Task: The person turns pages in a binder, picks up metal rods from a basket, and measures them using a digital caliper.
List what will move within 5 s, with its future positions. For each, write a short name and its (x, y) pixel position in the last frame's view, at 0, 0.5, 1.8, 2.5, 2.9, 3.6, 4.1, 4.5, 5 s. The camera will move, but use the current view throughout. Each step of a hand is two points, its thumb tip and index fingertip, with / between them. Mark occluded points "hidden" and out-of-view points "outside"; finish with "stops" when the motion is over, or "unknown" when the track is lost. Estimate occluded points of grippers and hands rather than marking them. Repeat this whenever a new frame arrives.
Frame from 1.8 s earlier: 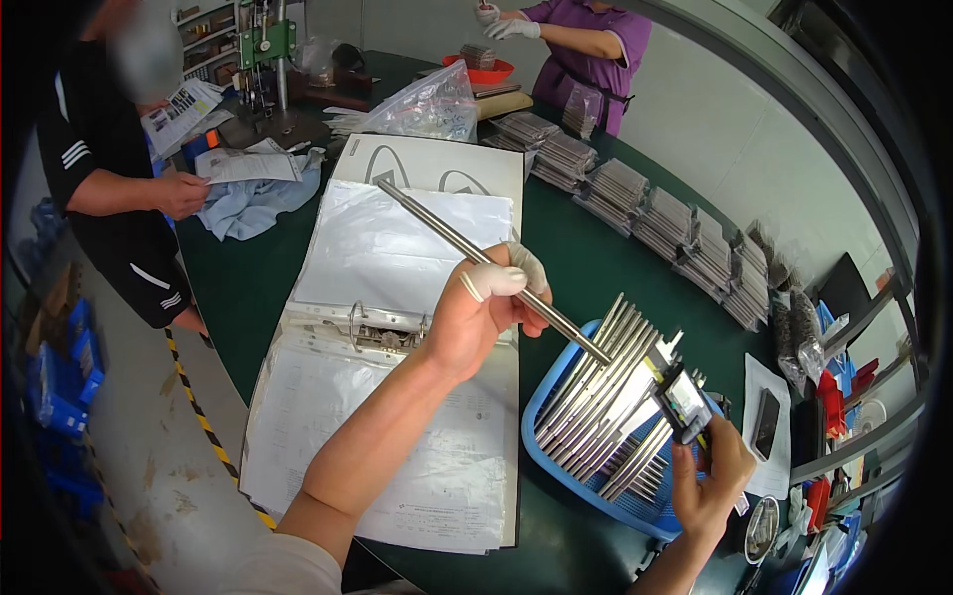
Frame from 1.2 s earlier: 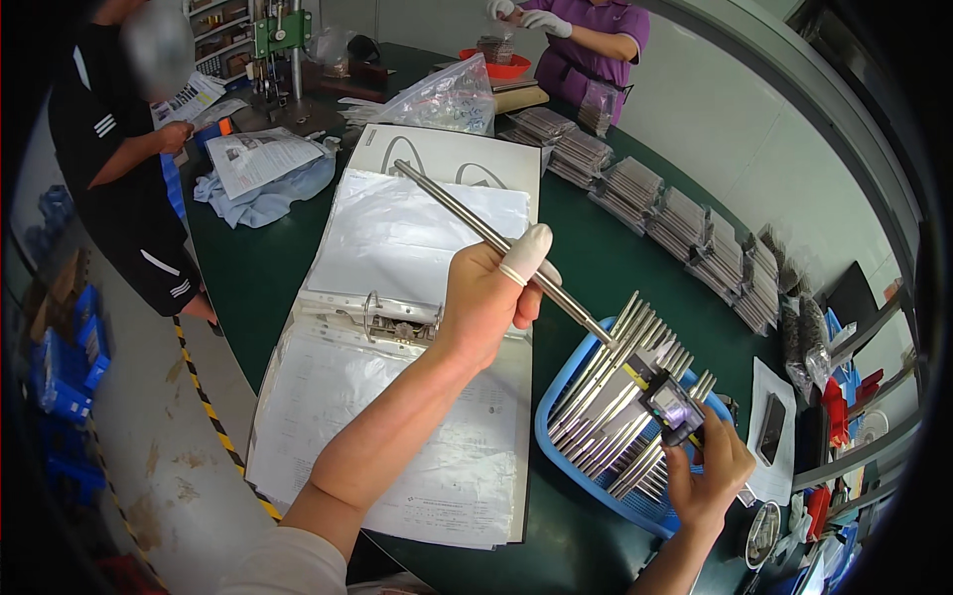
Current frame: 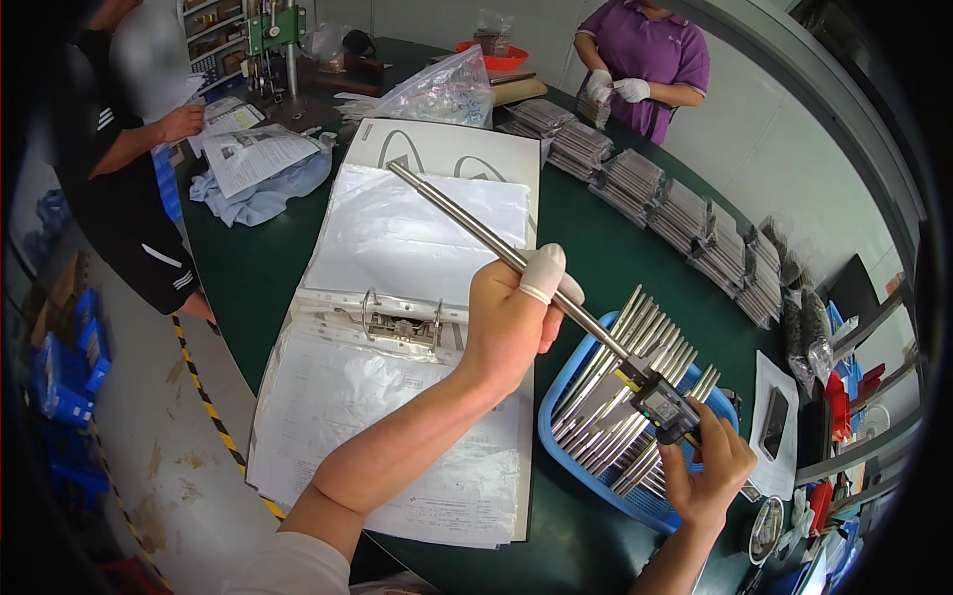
digital caliper: (664, 406) (657, 411) (728, 345) (690, 348) (685, 348) (675, 347) (674, 375) (664, 378) (660, 377)
left hand: (552, 247)/(573, 307) (547, 251)/(569, 309) (616, 383)/(608, 387) (634, 445)/(610, 436) (625, 448)/(602, 444) (627, 443)/(605, 440) (610, 446)/(607, 437) (608, 447)/(602, 438) (609, 443)/(600, 435)
right hand: (666, 443)/(699, 406) (661, 441)/(698, 413) (725, 385)/(741, 377) (694, 389)/(705, 389) (684, 403)/(695, 409) (680, 396)/(691, 406) (673, 408)/(691, 411) (668, 413)/(686, 420) (664, 413)/(684, 416)

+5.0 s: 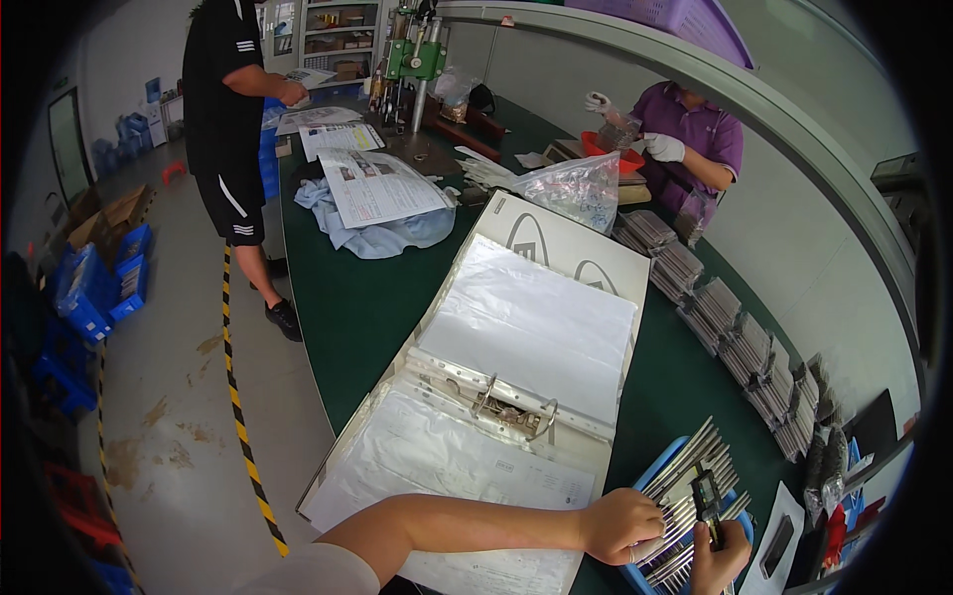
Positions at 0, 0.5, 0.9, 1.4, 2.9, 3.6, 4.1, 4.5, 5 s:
digital caliper: (706, 495) (705, 496) (703, 498) (697, 499) (688, 499) stops
right hand: (702, 525)/(715, 530) (700, 526)/(712, 531) (701, 528)/(716, 532) (689, 530)/(711, 538) (683, 530)/(704, 538) stops

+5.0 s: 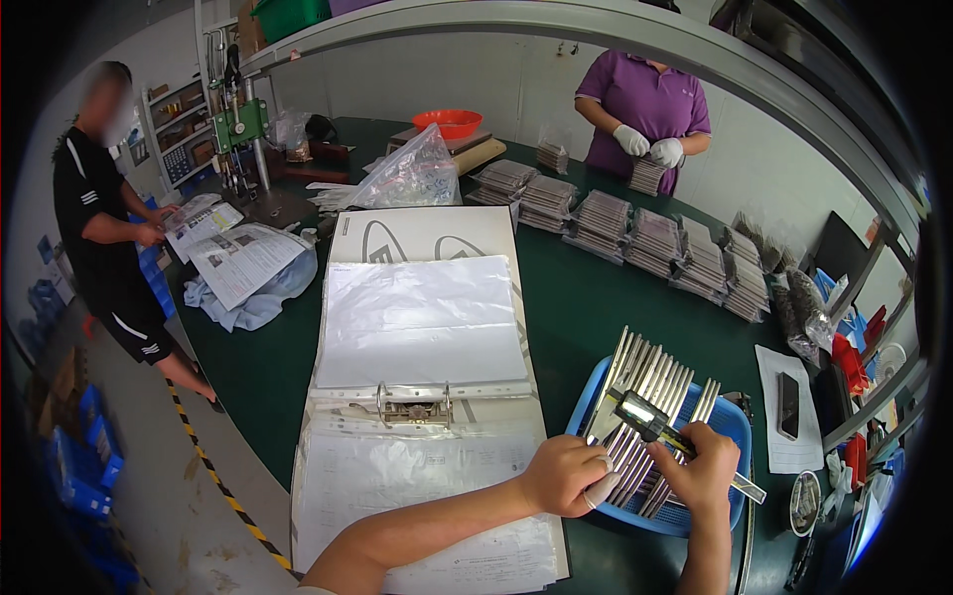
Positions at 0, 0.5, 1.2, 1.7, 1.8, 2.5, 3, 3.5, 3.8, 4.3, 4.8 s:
digital caliper: (642, 416) (642, 415) (642, 416) (639, 417) (642, 418) (819, 347) (800, 341) (809, 348) (792, 349) (708, 401) (681, 413)
steel rod: hidden hidden hidden hidden hidden (660, 439) (648, 434) (655, 430) (657, 408) (540, 337) (523, 332)
right hand: (654, 449)/(682, 446) (654, 449)/(684, 446) (655, 450)/(684, 446) (652, 450)/(681, 446) (653, 451)/(683, 447) (805, 392)/(807, 408) (795, 386)/(799, 402) (801, 387)/(802, 404) (787, 382)/(791, 399) (702, 438)/(730, 421) (684, 444)/(712, 425)

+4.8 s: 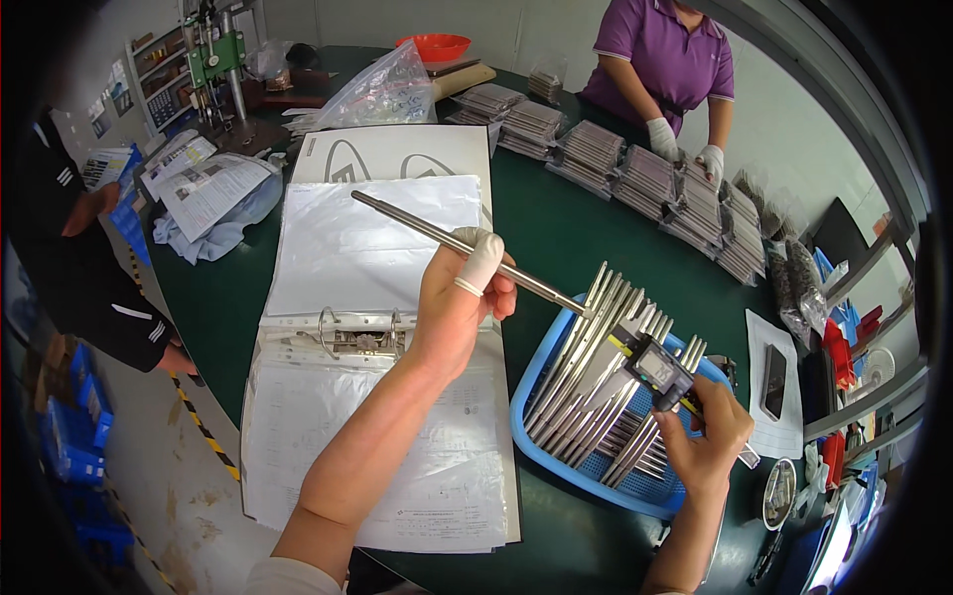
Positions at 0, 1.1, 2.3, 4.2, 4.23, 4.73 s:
digital caliper: (660, 372) (661, 371) (646, 386) (779, 338) (780, 338) (778, 325)
steel rod: (474, 253) (480, 260) (477, 271) (644, 365) (647, 376) (640, 398)
left hand: (486, 238)/(499, 266) (483, 237)/(499, 279) (507, 263)/(522, 288) (645, 393)/(618, 394) (649, 399)/(621, 397) (638, 406)/(613, 405)
right hand: (659, 409)/(694, 391) (650, 415)/(700, 403) (653, 417)/(684, 390) (748, 371)/(772, 362) (751, 369)/(774, 361) (751, 360)/(770, 355)

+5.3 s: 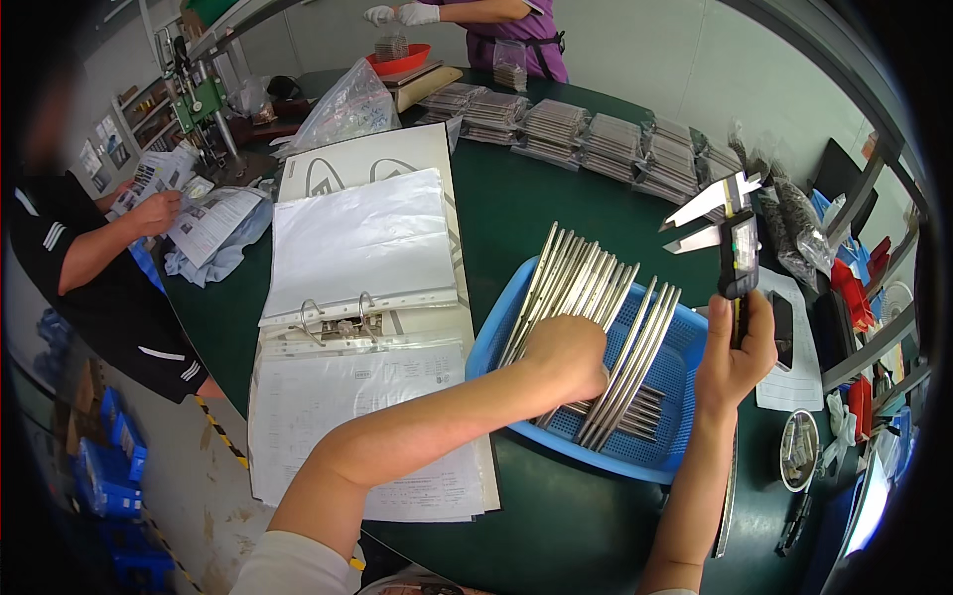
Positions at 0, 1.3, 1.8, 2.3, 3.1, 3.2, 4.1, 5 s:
digital caliper: (739, 253) (624, 289) (610, 270) (559, 315) (631, 333) (626, 343) (600, 352) (551, 315)
steel rod: (596, 344) (401, 246) (381, 234) (359, 249) (392, 234) (391, 233) (399, 244) (384, 243)
left hand: (580, 369)/(573, 363) (404, 228)/(423, 226) (381, 219)/(401, 217) (347, 218)/(366, 212) (437, 223)/(453, 253) (443, 225)/(458, 250) (425, 232)/(440, 258) (377, 224)/(389, 235)
right hand: (719, 298)/(737, 290) (630, 345)/(672, 336) (620, 332)/(665, 338) (594, 349)/(655, 342) (635, 366)/(664, 336) (629, 372)/(659, 335) (612, 379)/(639, 344) (580, 362)/(611, 325)

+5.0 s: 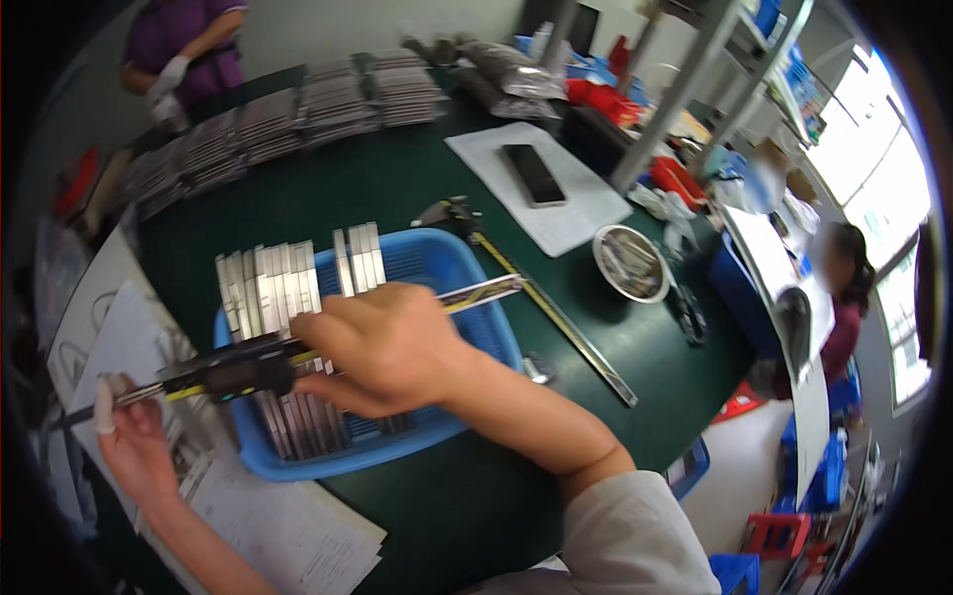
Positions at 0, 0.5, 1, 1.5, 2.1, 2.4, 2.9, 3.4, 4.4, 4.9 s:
digital caliper: (246, 370) (331, 334) (336, 331) (342, 331) (342, 330) (339, 333) (341, 335) (344, 339) (397, 221) (377, 206)
steel rod: (116, 402) (95, 415) (108, 400) (116, 403) (111, 402) (115, 401) (117, 405) (121, 401) (155, 364) (360, 329)
left hand: (101, 389)/(115, 390) (99, 382)/(124, 388) (117, 367)/(148, 382) (128, 369)/(161, 381) (117, 370)/(150, 383) (123, 367)/(150, 382) (128, 368)/(157, 387) (136, 366)/(161, 383) (197, 354)/(221, 390) (370, 340)/(357, 344)
right hand: (313, 386)/(308, 331) (355, 367)/(357, 313) (361, 361)/(359, 304) (364, 357)/(356, 296) (381, 356)/(345, 300) (377, 359)/(345, 305) (370, 361)/(350, 304) (367, 365)/(363, 305) (388, 290)/(413, 237) (393, 260)/(414, 222)

